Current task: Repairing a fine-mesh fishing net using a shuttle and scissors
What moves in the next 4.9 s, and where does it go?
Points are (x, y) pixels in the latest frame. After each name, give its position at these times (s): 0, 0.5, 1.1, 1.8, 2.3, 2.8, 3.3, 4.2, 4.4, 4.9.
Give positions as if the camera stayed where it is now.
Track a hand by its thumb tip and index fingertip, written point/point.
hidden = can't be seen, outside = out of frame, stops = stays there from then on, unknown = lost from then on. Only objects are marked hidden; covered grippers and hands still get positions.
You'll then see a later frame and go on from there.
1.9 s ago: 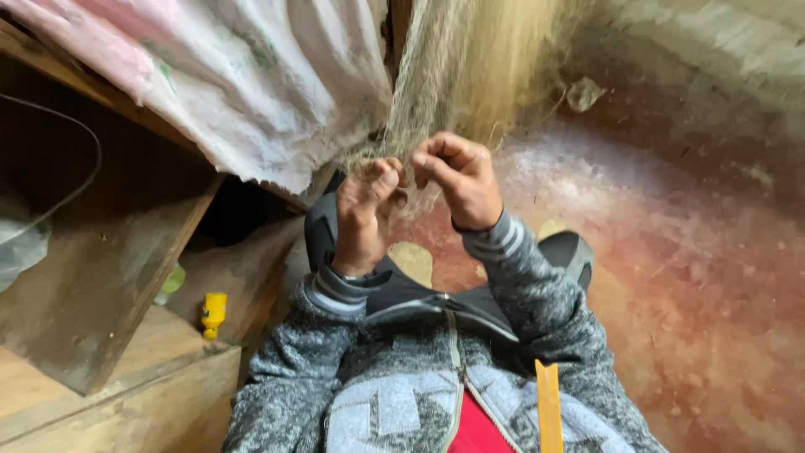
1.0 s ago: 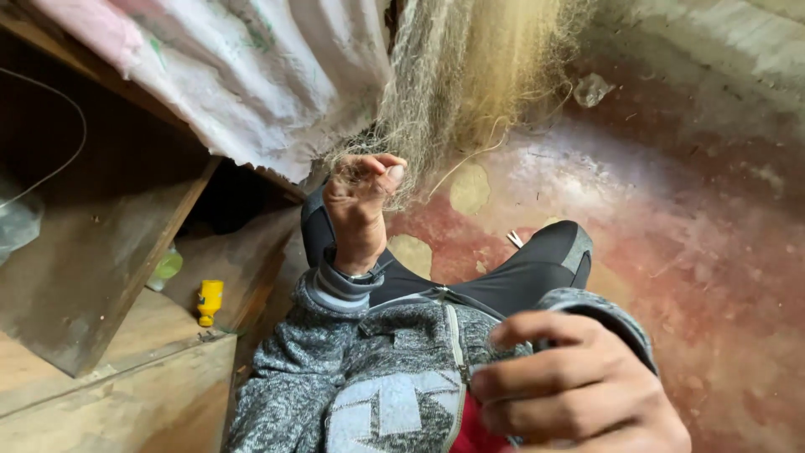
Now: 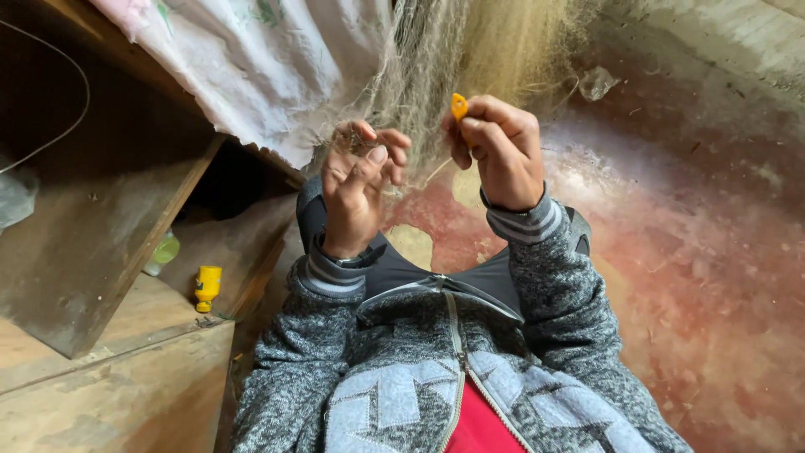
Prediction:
orange netting shuttle: (460, 113) (435, 142) (471, 128) (482, 134) (478, 114) (454, 149) (453, 155) (500, 107) (559, 104) (569, 104)
fine-mesh fishing net: (450, 69) (449, 74) (459, 77) (469, 65) (480, 62) (485, 71) (484, 62) (486, 43) (486, 46) (514, 30)
left hand: (379, 150)/(374, 139) (417, 146)/(387, 138) (399, 147)/(383, 137) (383, 147)/(370, 136) (400, 148)/(390, 129) (443, 162)/(421, 128) (419, 124)/(393, 113) (410, 129)/(395, 122) (399, 125)/(388, 120) (469, 132)/(442, 112)
right hand: (465, 125)/(454, 129) (442, 153)/(429, 157) (479, 137)/(469, 109) (521, 125)/(481, 113) (488, 139)/(481, 100) (475, 162)/(476, 98) (473, 163)/(474, 106) (497, 143)/(479, 130) (537, 109)/(514, 103) (542, 112)/(529, 108)

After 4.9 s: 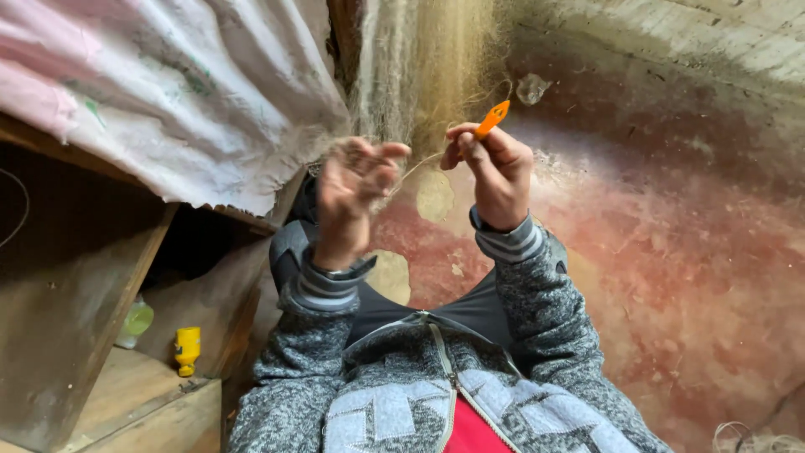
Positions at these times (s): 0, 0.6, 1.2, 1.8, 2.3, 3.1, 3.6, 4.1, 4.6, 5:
orange netting shuttle: (491, 122) (498, 96) (580, 71) (596, 63) (523, 147) (457, 184) (485, 188) (512, 180) (490, 187) (502, 146)
fine-mesh fishing net: (415, 76) (426, 70) (428, 55) (440, 71) (455, 81) (460, 78) (457, 76) (458, 75) (468, 73) (467, 65)
left hand: (394, 168)/(369, 153) (400, 158)/(374, 157) (365, 147)/(360, 141) (378, 148)/(380, 142) (401, 148)/(401, 145) (407, 166)/(408, 157) (387, 170)/(395, 163) (395, 170)/(403, 168) (413, 172)/(420, 170) (404, 176)/(414, 174)
right hand: (461, 137)/(449, 135) (475, 116)/(470, 98) (552, 88)/(543, 85) (575, 72)/(560, 70) (509, 158)/(502, 162) (424, 199)/(413, 195) (442, 199)/(439, 201) (464, 189)/(462, 186) (451, 177)/(438, 163) (458, 148)/(446, 151)

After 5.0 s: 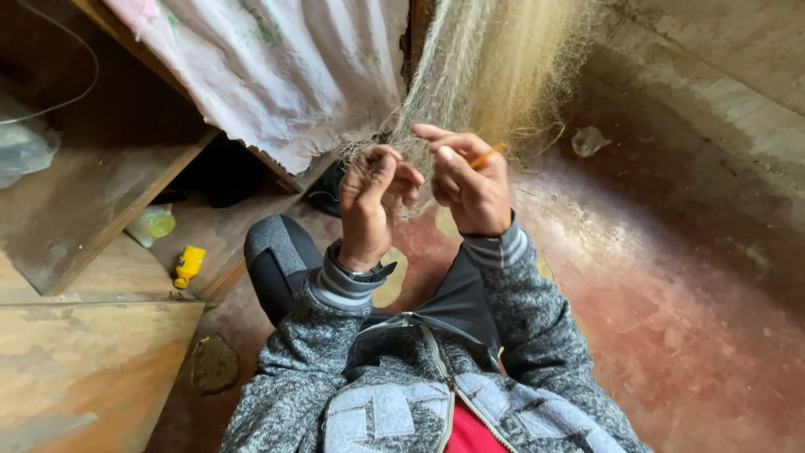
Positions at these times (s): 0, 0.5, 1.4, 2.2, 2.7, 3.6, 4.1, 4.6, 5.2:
orange netting shuttle: (483, 159) (478, 164) (502, 186) (441, 169) (428, 128) (393, 137) (389, 142) (407, 198) (415, 173)
fine-mesh fishing net: (472, 76) (467, 79) (511, 78) (453, 61) (416, 65) (443, 53) (446, 68) (457, 78) (464, 84)
left hand: (389, 158)/(399, 160) (367, 159)/(373, 165) (417, 150)/(405, 157) (389, 141)/(370, 150) (362, 132)/(339, 147) (373, 136)/(346, 153) (377, 143)/(355, 157) (383, 139)/(364, 152) (391, 148)/(369, 160)
right hand: (442, 148)/(431, 147) (439, 154)/(433, 152) (470, 167)/(460, 163) (411, 143)/(408, 136) (431, 143)/(418, 130) (400, 141)/(395, 131) (404, 142)/(393, 132) (420, 214)/(406, 194) (430, 181)/(429, 166)

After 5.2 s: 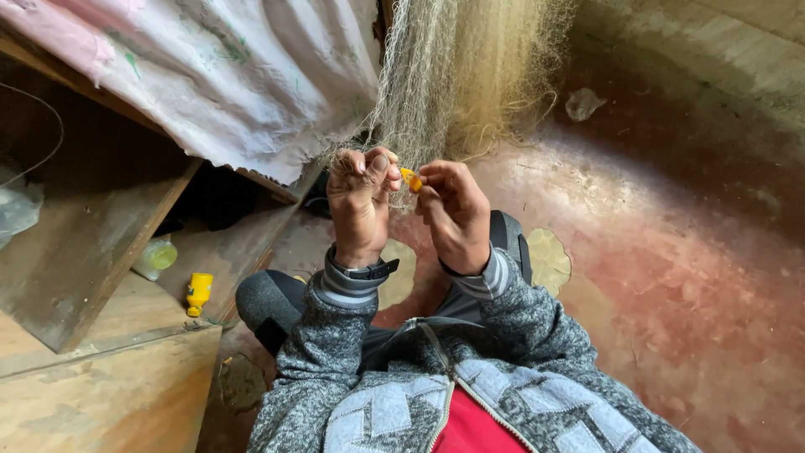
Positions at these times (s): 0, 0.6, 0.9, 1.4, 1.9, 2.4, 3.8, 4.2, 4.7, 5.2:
orange netting shuttle: (411, 180) (409, 184) (482, 261) (442, 257) (441, 309) (510, 299) (520, 266) (520, 267) (503, 257) (456, 164)
fine-mesh fishing net: (450, 78) (444, 74) (441, 73) (436, 78) (437, 78) (434, 81) (411, 78) (412, 75) (420, 68) (416, 74)
left hand: (383, 157)/(362, 174) (381, 155)/(359, 178) (374, 148)/(354, 167) (371, 148)/(351, 170) (376, 150)/(353, 172) (362, 150)/(342, 172) (331, 157)/(315, 179) (322, 159)/(309, 180) (344, 153)/(322, 174) (337, 169)/(327, 181)
right hand: (428, 186)/(426, 170) (411, 179)/(403, 170) (477, 270)/(472, 271) (418, 250)/(395, 234) (409, 294)/(397, 293) (476, 285)/(450, 274) (486, 248)/(475, 245) (485, 249)/(474, 246) (471, 241)/(458, 239) (418, 161)/(414, 142)

